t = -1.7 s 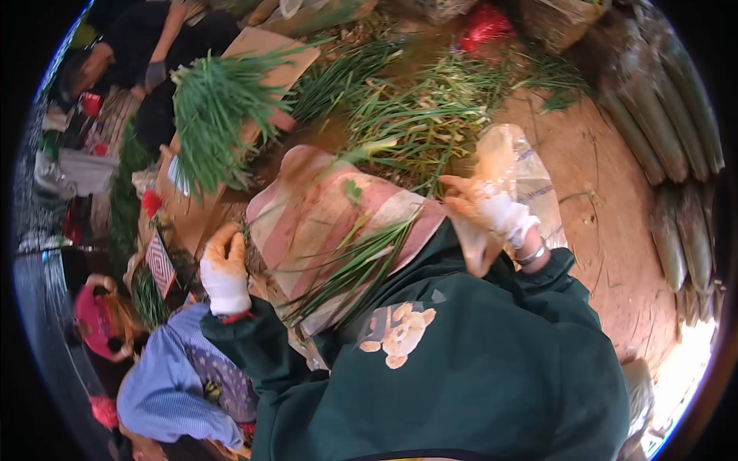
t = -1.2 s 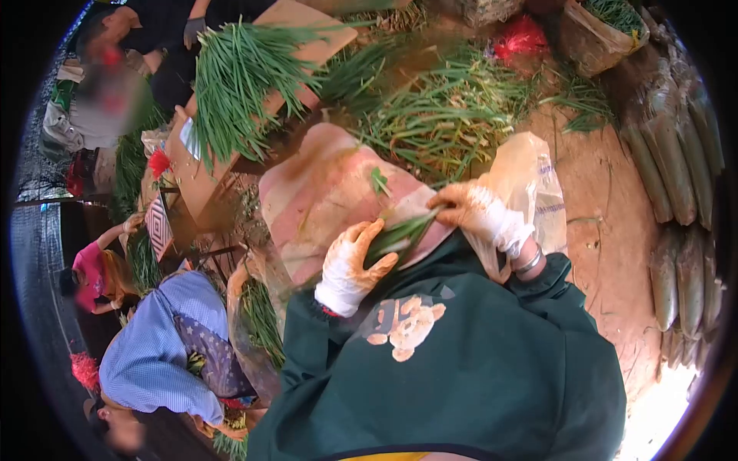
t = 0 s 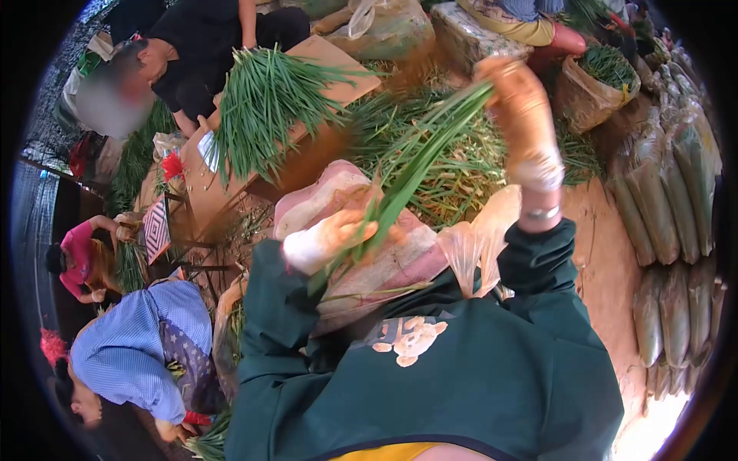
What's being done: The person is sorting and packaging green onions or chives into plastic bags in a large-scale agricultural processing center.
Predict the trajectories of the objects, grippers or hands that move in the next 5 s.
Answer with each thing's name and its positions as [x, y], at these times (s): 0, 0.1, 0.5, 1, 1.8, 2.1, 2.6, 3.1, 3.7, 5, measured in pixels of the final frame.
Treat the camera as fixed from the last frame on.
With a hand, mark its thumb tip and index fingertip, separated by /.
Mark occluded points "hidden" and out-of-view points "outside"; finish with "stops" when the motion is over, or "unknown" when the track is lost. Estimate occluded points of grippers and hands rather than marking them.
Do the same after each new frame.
small bunch of chives: [417, 164] [450, 114] [506, 35] [465, 33] [349, 100] [346, 75] [310, 115] [307, 131] hidden hidden
translucent orange plastic bag of chives: [484, 242] [484, 242] [484, 242] [484, 242] [484, 242] [484, 242] [484, 242] [484, 242] [484, 242] [531, 246]
left hand: [360, 215]/[386, 230] [327, 224]/[349, 235] [338, 80]/[328, 37] [477, 1]/[502, 20] [374, 25]/[408, 28] [312, 21]/[340, 13] [311, 50]/[329, 53] [327, 119]/[347, 125] [323, 75]/[317, 47] [532, 140]/[530, 135]
right hand: [495, 74]/[483, 67] [554, 40]/[543, 29] outside outside [471, 43]/[469, 33] [379, 73]/[362, 69] [354, 33]/[355, 52] [414, 82]/[410, 72] [578, 164]/[575, 156] [510, 300]/[511, 285]

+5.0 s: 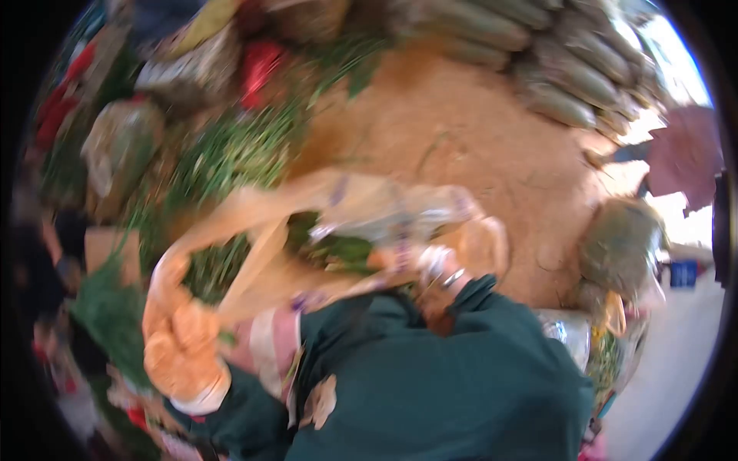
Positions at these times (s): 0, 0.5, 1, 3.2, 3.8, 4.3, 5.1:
translucent orange plastic bag of chives: [334, 242] [345, 269] [350, 262] [141, 263] [171, 255] [154, 244] [243, 172]
left hand: [142, 340]/[154, 290] [187, 382]/[176, 343] [291, 414]/[301, 393] [129, 337]/[133, 312] [153, 324]/[149, 314] [133, 334]/[115, 319] [81, 255]/[76, 219]
right hand: [377, 289]/[368, 270] [425, 300]/[421, 289] [419, 242]/[423, 221] [101, 375]/[80, 356] [307, 278]/[294, 246] [190, 211]/[181, 192] [355, 138]/[347, 129]

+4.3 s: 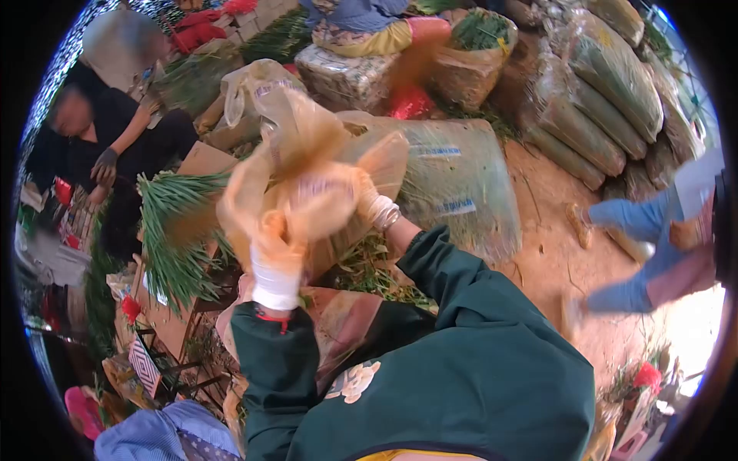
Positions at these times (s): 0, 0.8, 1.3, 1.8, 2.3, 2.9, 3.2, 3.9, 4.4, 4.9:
translucent orange plastic bag of chives: [317, 179] [420, 175] [417, 188] [389, 194] [365, 226] [343, 227] [360, 230] [428, 204] stops
large bunch of chives: hidden hidden hidden hidden hidden hidden hidden [416, 217] [413, 210] [399, 193]
left hand: [276, 222]/[267, 201] [302, 135]/[306, 110] [309, 233]/[295, 185] [256, 160]/[258, 116] [292, 224]/[282, 185] [287, 218]/[279, 182] [278, 219]/[267, 190] [400, 203]/[410, 198] [395, 192]/[413, 190] [363, 187]/[382, 181]
right hand: [354, 176]/[354, 159] [500, 199]/[496, 190] [543, 205]/[538, 191] [393, 265]/[386, 252] [419, 212]/[417, 172] [411, 218]/[388, 188] [429, 188]/[419, 161] [430, 217]/[415, 192] [428, 225]/[413, 205] [401, 203]/[390, 179]

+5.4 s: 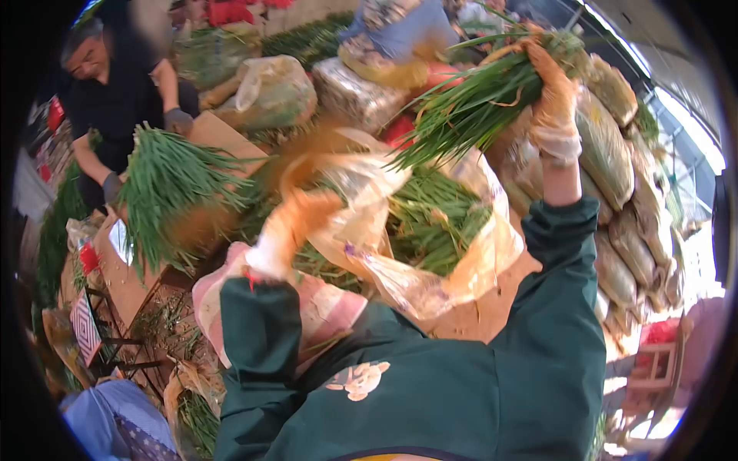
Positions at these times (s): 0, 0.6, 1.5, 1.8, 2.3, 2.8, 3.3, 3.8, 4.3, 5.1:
large bunch of chives: [490, 95] [222, 215] [252, 188] [249, 189] [243, 163] [195, 241] [217, 315] [208, 326] [212, 319] [211, 316]
left hand: [304, 201]/[329, 192] [215, 215]/[234, 185] [257, 191]/[267, 184] [218, 214]/[208, 206] [261, 210]/[220, 180] [164, 225]/[167, 215] [181, 322]/[177, 313] [181, 328]/[180, 317] [182, 329]/[184, 321] [163, 346]/[167, 343]
right hand: [529, 53]/[525, 41] [281, 255]/[280, 227] [241, 198]/[240, 179] [253, 177]/[255, 176] [232, 175]/[234, 175] [214, 148]/[202, 131] [262, 314]/[249, 247] [247, 334]/[219, 289] [239, 244]/[234, 247] [262, 247]/[253, 215]

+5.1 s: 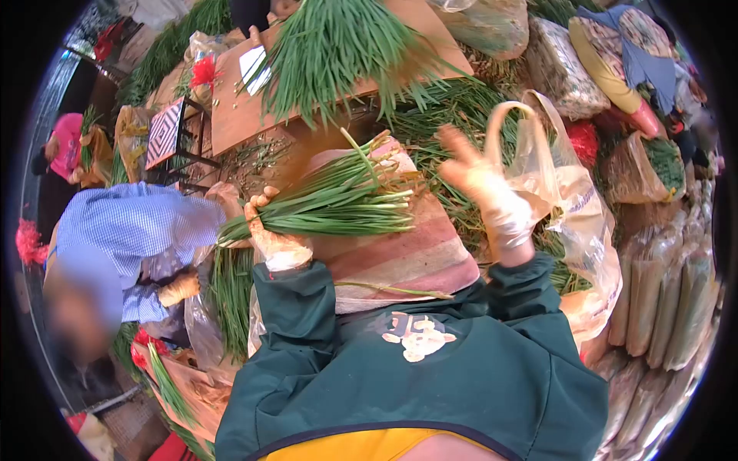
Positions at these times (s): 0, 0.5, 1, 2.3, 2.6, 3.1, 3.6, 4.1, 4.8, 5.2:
large bunch of chives: [329, 202] [328, 214] [313, 220] [293, 240] [292, 238] [315, 242] [309, 240] [309, 247] [328, 199] [326, 202]
left hand: [249, 205]/[257, 205] [243, 209]/[253, 223] [217, 226]/[234, 234] [213, 245]/[229, 247] [216, 247]/[233, 246] [222, 242]/[233, 257] [233, 229]/[240, 236] [209, 243]/[222, 257] [242, 198]/[248, 197] [239, 203]/[246, 204]
right hand: [443, 173]/[449, 130] [419, 194]/[404, 190] [421, 175]/[405, 161] [369, 203]/[376, 191] [369, 236]/[372, 241] [392, 197]/[387, 189] [484, 162]/[479, 158] [391, 198]/[388, 185] [415, 231]/[402, 166] [477, 144]/[452, 148]

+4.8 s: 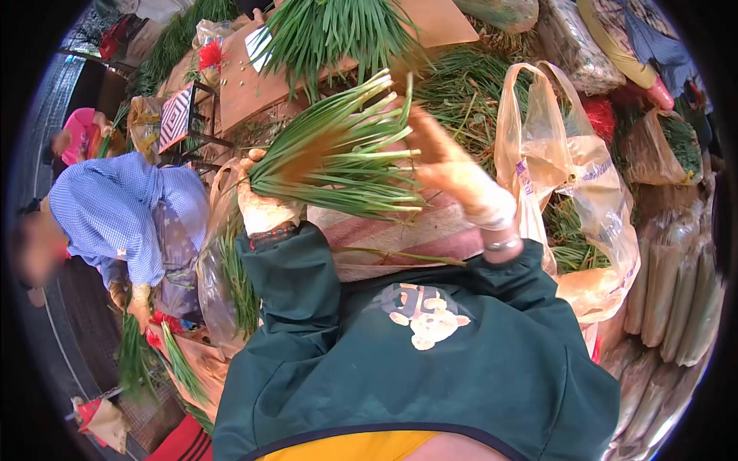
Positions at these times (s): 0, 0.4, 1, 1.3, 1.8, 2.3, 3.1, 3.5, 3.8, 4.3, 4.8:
large bunch of chives: [329, 159] [327, 162] [315, 154] [304, 145] [293, 150] [307, 172] [351, 157] [358, 152] [398, 156] [388, 144] [286, 117]
handful of chives: hidden hidden hidden hidden hidden hidden [372, 224] [374, 222] [386, 221] [387, 228] [454, 128]
left hand: [243, 161]/[248, 159] [240, 166]/[246, 165] [227, 165]/[228, 156] [220, 170]/[219, 162] [203, 185]/[209, 173] [199, 188]/[209, 202] [347, 114]/[351, 114] [351, 124]/[363, 122] [417, 184]/[380, 104] [387, 160]/[374, 114] [302, 150]/[315, 126]
right hand: [408, 176]/[394, 113] [471, 89]/[447, 95] [409, 218]/[389, 191] [369, 203]/[362, 210] [378, 208]/[394, 140] [399, 201]/[397, 191] [428, 216]/[422, 206] [428, 222]/[425, 208] [428, 222]/[423, 209] [427, 235]/[416, 211] [515, 134]/[509, 100]

